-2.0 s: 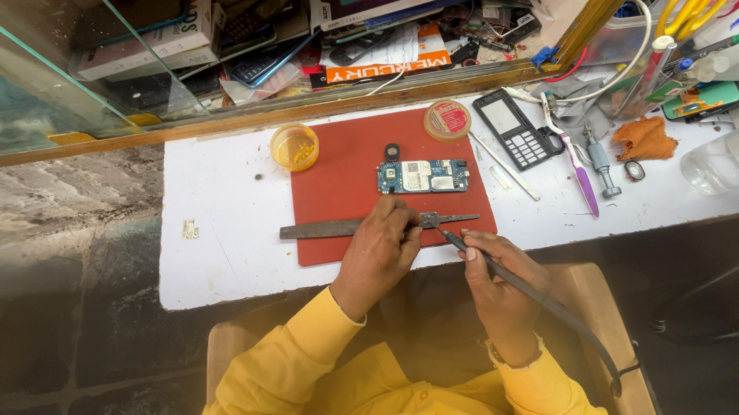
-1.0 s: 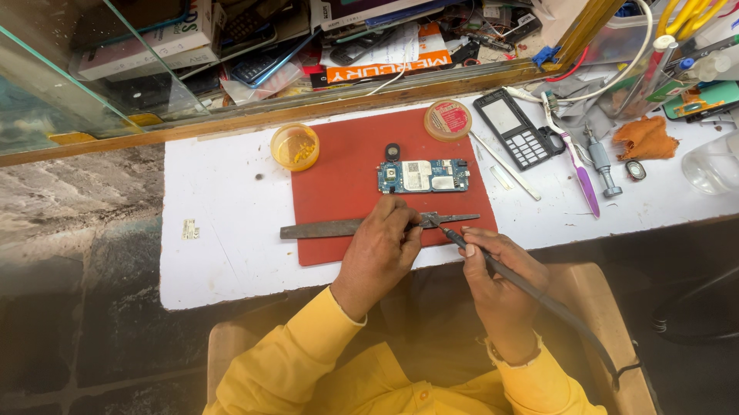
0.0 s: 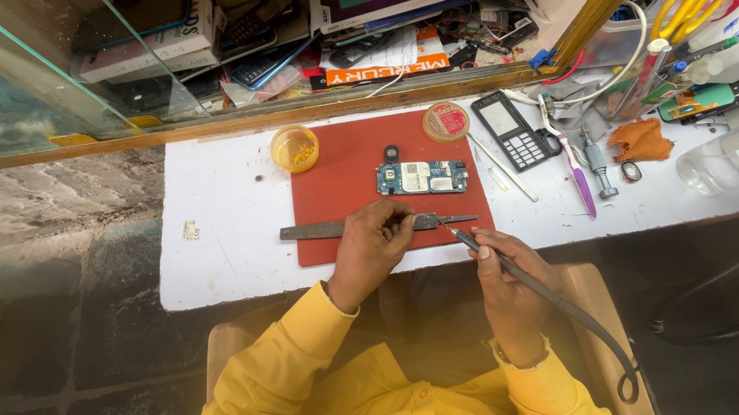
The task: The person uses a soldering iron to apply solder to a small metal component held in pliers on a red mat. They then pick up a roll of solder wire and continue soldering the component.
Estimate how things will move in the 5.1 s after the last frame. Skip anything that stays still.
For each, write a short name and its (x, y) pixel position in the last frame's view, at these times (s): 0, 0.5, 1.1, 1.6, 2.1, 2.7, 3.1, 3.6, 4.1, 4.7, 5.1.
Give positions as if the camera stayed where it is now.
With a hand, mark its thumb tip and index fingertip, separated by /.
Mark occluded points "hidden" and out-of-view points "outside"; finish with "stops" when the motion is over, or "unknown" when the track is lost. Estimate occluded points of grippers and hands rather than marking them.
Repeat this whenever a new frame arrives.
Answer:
soldering iron with dark handle and cord: (494, 257) (492, 258) (482, 255) (477, 253) (477, 254) (477, 254) (476, 249) (475, 247) (475, 247) (467, 260) (462, 264)
right hand: (484, 247)/(481, 237) (482, 249)/(479, 238) (474, 246)/(470, 236) (468, 245)/(466, 235) (467, 244)/(466, 234) (467, 244)/(465, 233) (463, 237)/(460, 226) (459, 235)/(458, 225) (459, 234)/(458, 224) (456, 249)/(458, 238) (450, 253)/(454, 244)

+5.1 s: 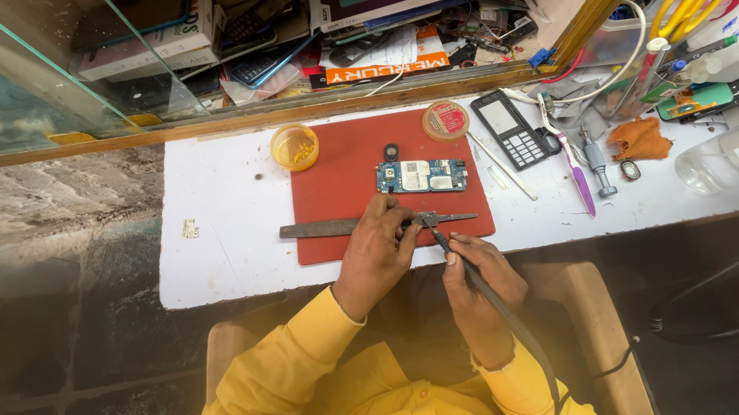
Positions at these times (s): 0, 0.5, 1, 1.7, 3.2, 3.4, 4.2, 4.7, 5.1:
soldering iron with dark handle and cord: (462, 262) (477, 224) (470, 212) (463, 252) (484, 248) (495, 247) (506, 249) stops
small metal component: (420, 220) (420, 220) (419, 220) (419, 220) (419, 221) (419, 221) (371, 185) (299, 137) (301, 140)
left hand: (418, 227)/(413, 218) (418, 227)/(413, 217) (418, 226)/(413, 217) (418, 228)/(414, 218) (419, 228)/(414, 220) (418, 228)/(414, 220) (372, 192)/(365, 186) (297, 137)/(287, 134) (299, 141)/(291, 138)
right hand: (450, 251)/(454, 242) (454, 218)/(455, 215) (451, 210)/(454, 214) (449, 238)/(453, 227) (470, 238)/(469, 231) (486, 238)/(483, 230) (502, 241)/(494, 234) (495, 241)/(490, 233) (495, 240)/(489, 233)

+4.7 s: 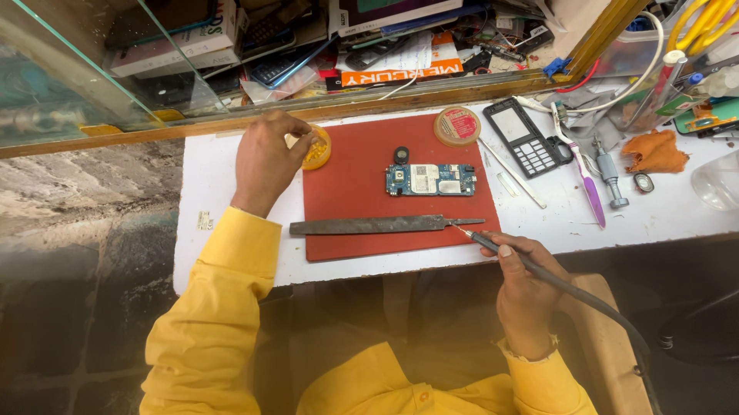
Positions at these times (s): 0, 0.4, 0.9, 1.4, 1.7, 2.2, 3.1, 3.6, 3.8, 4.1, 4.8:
soldering iron with dark handle and cord: (509, 254) (509, 255) (507, 255) (517, 248) (536, 241) (554, 239) (441, 247) (417, 224) (415, 225) (404, 221) (415, 223)
small metal component: (315, 137) (317, 140) (316, 139) (354, 197) (361, 211) (377, 223) (457, 272) (426, 238) (424, 242) (413, 239) (425, 240)
left hand: (313, 137)/(304, 134) (315, 141)/(308, 138) (316, 141)/(309, 138) (353, 203)/(347, 194) (361, 216)/(355, 210) (376, 230)/(371, 222) (445, 282)/(450, 271) (422, 245)/(425, 237) (420, 248)/(423, 237) (411, 246)/(413, 235) (421, 245)/(423, 237)
right hand: (503, 245)/(498, 238) (503, 245)/(498, 238) (503, 245)/(495, 238) (529, 242)/(514, 235) (553, 240)/(532, 229) (563, 242)/(554, 226) (439, 280)/(470, 252) (573, 387)/(543, 353) outside outside outside

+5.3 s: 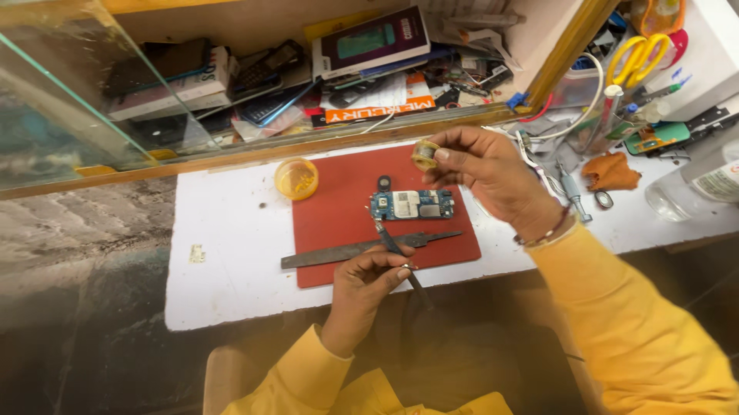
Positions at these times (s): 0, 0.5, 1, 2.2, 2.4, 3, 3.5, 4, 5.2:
soldering iron with dark handle and cord: (396, 252) (399, 254) (398, 252) (448, 278) (484, 292) (441, 233) (386, 227) (391, 192) (348, 183)
small metal component: (408, 266) (410, 269) (410, 268) (460, 300) (468, 316) (346, 240) (346, 242) (341, 242) (338, 242)
yellow spool of solder wire: (425, 154) (390, 160) (371, 166) stops
left hand: (402, 271)/(403, 260) (407, 273)/(407, 264) (407, 272)/(406, 263) (452, 309)/(456, 299) (463, 323)/(467, 313) (345, 245)/(338, 235) (344, 245)/(338, 240) (339, 245)/(333, 240) (335, 246)/(329, 241)
right hand: (445, 155)/(432, 145) (402, 164)/(393, 153) (382, 163)/(374, 154) (441, 343)/(464, 287) (506, 320)/(500, 265) (436, 234)/(425, 218) (360, 216)/(356, 199) (377, 194)/(375, 199) (320, 183)/(320, 172)

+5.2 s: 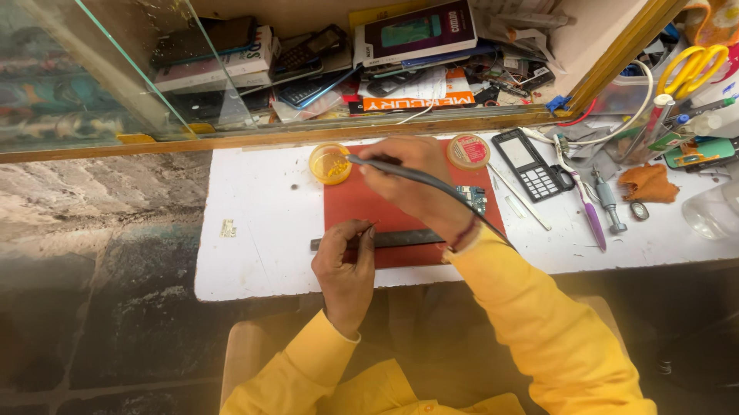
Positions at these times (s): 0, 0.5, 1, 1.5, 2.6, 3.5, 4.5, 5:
soldering iron with dark handle and cord: (390, 168) (364, 145) (484, 161) (527, 192) (488, 175) stops
small metal component: (373, 227) (372, 228) (375, 227) (397, 221) (413, 229) stops
left hand: (370, 231)/(365, 225) (370, 232)/(365, 226) (373, 232)/(368, 225) (395, 225)/(391, 216) (412, 231)/(407, 223) stops
right hand: (363, 167)/(363, 156) (344, 151)/(349, 144) (513, 152)/(490, 151) (536, 198)/(529, 184) (477, 168)/(475, 166) (479, 170)/(477, 167) stops

